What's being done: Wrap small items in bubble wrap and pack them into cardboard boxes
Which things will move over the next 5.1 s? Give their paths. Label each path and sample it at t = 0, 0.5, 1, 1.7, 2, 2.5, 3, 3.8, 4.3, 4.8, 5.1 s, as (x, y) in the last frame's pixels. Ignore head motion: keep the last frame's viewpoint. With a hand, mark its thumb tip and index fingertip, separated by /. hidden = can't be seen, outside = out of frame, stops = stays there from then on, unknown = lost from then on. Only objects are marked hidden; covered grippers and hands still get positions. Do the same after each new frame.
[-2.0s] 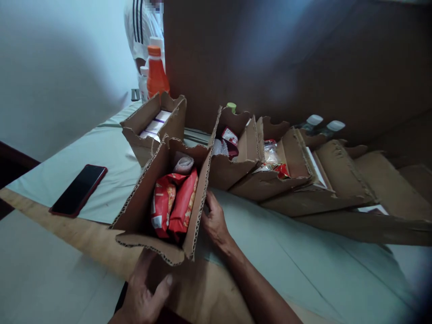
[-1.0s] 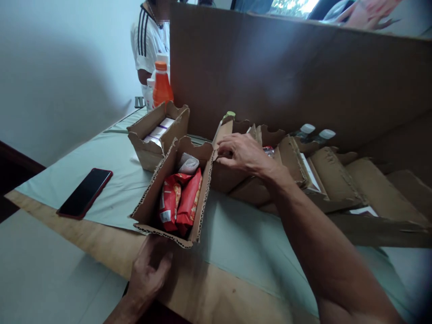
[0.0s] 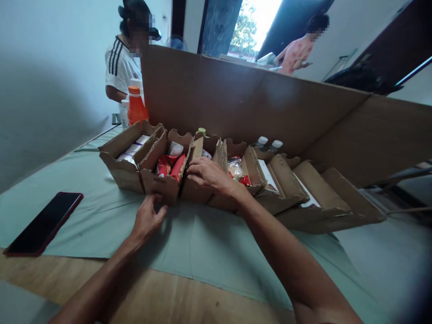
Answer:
cardboard box with red snack bags and a white item: (167, 168) (170, 162) stops
cardboard box with white and purple packs: (130, 154) (130, 154) (129, 152) (132, 234) (145, 232) (203, 212) (202, 207) (209, 210) stops
left hand: (166, 204)/(163, 199) (168, 202)/(167, 190) (115, 250)/(122, 237) (61, 257)/(52, 231) (95, 239)/(95, 218) (171, 228)/(163, 207) (173, 228)/(168, 215) (165, 232)/(159, 214) (164, 235)/(163, 224) (168, 229)/(159, 209) (184, 229)/(177, 208)
right hand: (189, 175)/(186, 176) (186, 175)/(187, 173) (128, 164)/(132, 160) (193, 231)/(183, 230) (184, 288)/(196, 234) (228, 240)/(231, 224) (227, 237)/(227, 229) unknown

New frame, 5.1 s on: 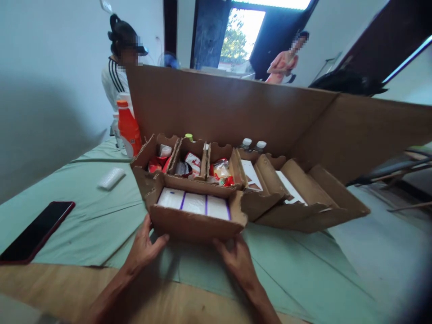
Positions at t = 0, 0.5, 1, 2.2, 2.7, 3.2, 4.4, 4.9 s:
bubble wrap strip: (111, 178) (111, 178) (117, 195) (184, 255) (201, 280) (198, 265) (191, 266) (186, 262)
left hand: (168, 229)/(163, 210) (114, 192)/(110, 180) (110, 199)/(111, 198) (177, 261)/(180, 224) (144, 255)/(146, 256) (155, 230)/(155, 212) (134, 247)/(138, 233) (150, 264)/(161, 260)
right hand: (215, 234)/(219, 224) (224, 241)/(229, 233) (229, 249)/(227, 241) (198, 259)/(192, 257) (269, 270)/(270, 266) (255, 252)/(263, 230) (287, 229)/(278, 224) (205, 279)/(199, 266)

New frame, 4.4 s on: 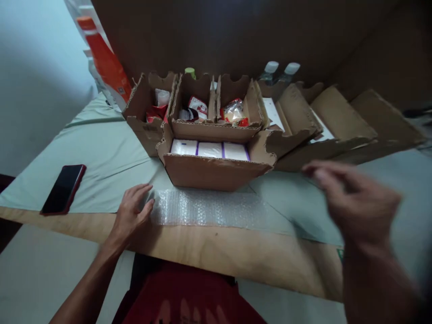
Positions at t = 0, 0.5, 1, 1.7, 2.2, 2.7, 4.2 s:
bubble wrap strip: (208, 209) (203, 207) (208, 207) (157, 222) (151, 211) (157, 194) (154, 203)
left hand: (153, 198)/(154, 187) (171, 209)/(180, 206) (161, 201)/(163, 195) (157, 168)/(161, 153) (130, 255)/(138, 229) (143, 217)/(140, 195) (130, 223)/(129, 212)
right hand: (322, 166)/(308, 163) (221, 218)/(215, 208) (250, 197)/(250, 193) (173, 271)/(164, 255) (165, 259)/(159, 238) (165, 234)/(154, 226) (163, 219)/(156, 212)

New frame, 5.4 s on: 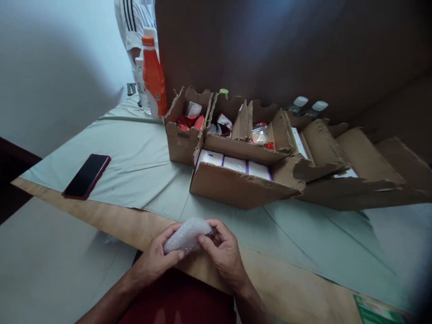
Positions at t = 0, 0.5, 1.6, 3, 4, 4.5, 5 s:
bubble wrap strip: (188, 236) (206, 226) (221, 235) (224, 229) (216, 225) (204, 222) (199, 221)
left hand: (184, 252)/(188, 228) (173, 232)/(177, 213) (163, 216)/(161, 216) (174, 206)/(179, 193) (225, 248)/(227, 231) (196, 217)/(196, 198) (177, 212)/(181, 190)
right hand: (198, 235)/(199, 232) (221, 227)/(218, 232) (308, 242)/(298, 240) (286, 237)/(285, 233) (249, 238)/(249, 227) (224, 230)/(218, 222) (215, 228)/(209, 218)

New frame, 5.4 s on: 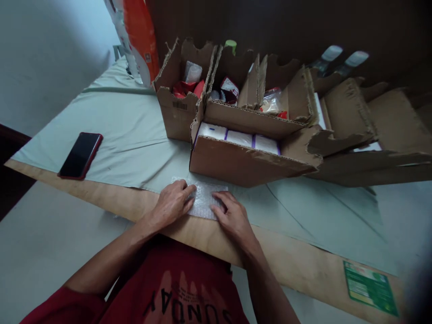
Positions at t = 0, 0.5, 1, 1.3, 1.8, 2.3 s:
bubble wrap strip: (203, 200) (206, 202) (199, 218) (202, 216) (205, 217) (308, 101)
left hand: (190, 198)/(194, 190) (191, 198)/(195, 190) (179, 213)/(175, 177) (181, 205)/(178, 197) (180, 213)/(185, 206) (218, 125)/(233, 114)
right hand: (214, 205)/(210, 196) (219, 196)/(225, 200) (232, 221)/(237, 228) (234, 224)/(250, 194) (228, 222)/(220, 217) (366, 143)/(375, 122)

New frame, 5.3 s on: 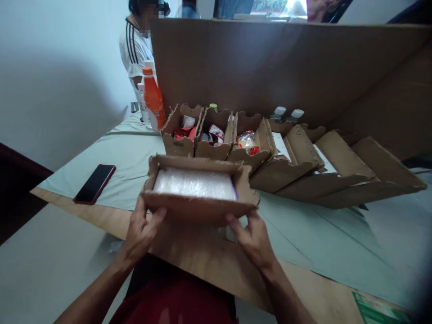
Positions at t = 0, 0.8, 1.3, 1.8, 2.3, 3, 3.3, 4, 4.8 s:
cardboard box with white and purple packs: (197, 191) (112, 179) (128, 161) (155, 133) stops
bubble wrap strip: (194, 184) (108, 170) (125, 157) (155, 126) (159, 130) (159, 130) (159, 130) (159, 130) hidden
cardboard box with red and white snack packets: (381, 171) (381, 171) (381, 171) (381, 171) (381, 171) (381, 171) (381, 171) (368, 210) (351, 260)
left hand: (165, 204)/(151, 181) (110, 204)/(82, 195) (135, 190)/(104, 177) (167, 162)/(150, 147) (173, 171)/(162, 155) (209, 213)/(212, 200) (207, 214)/(211, 201) (207, 215)/(210, 201) (286, 291)/(287, 230)
right hand: (229, 214)/(228, 205) (152, 169)/(156, 153) (159, 181)/(156, 171) (162, 185)/(158, 172) unknown

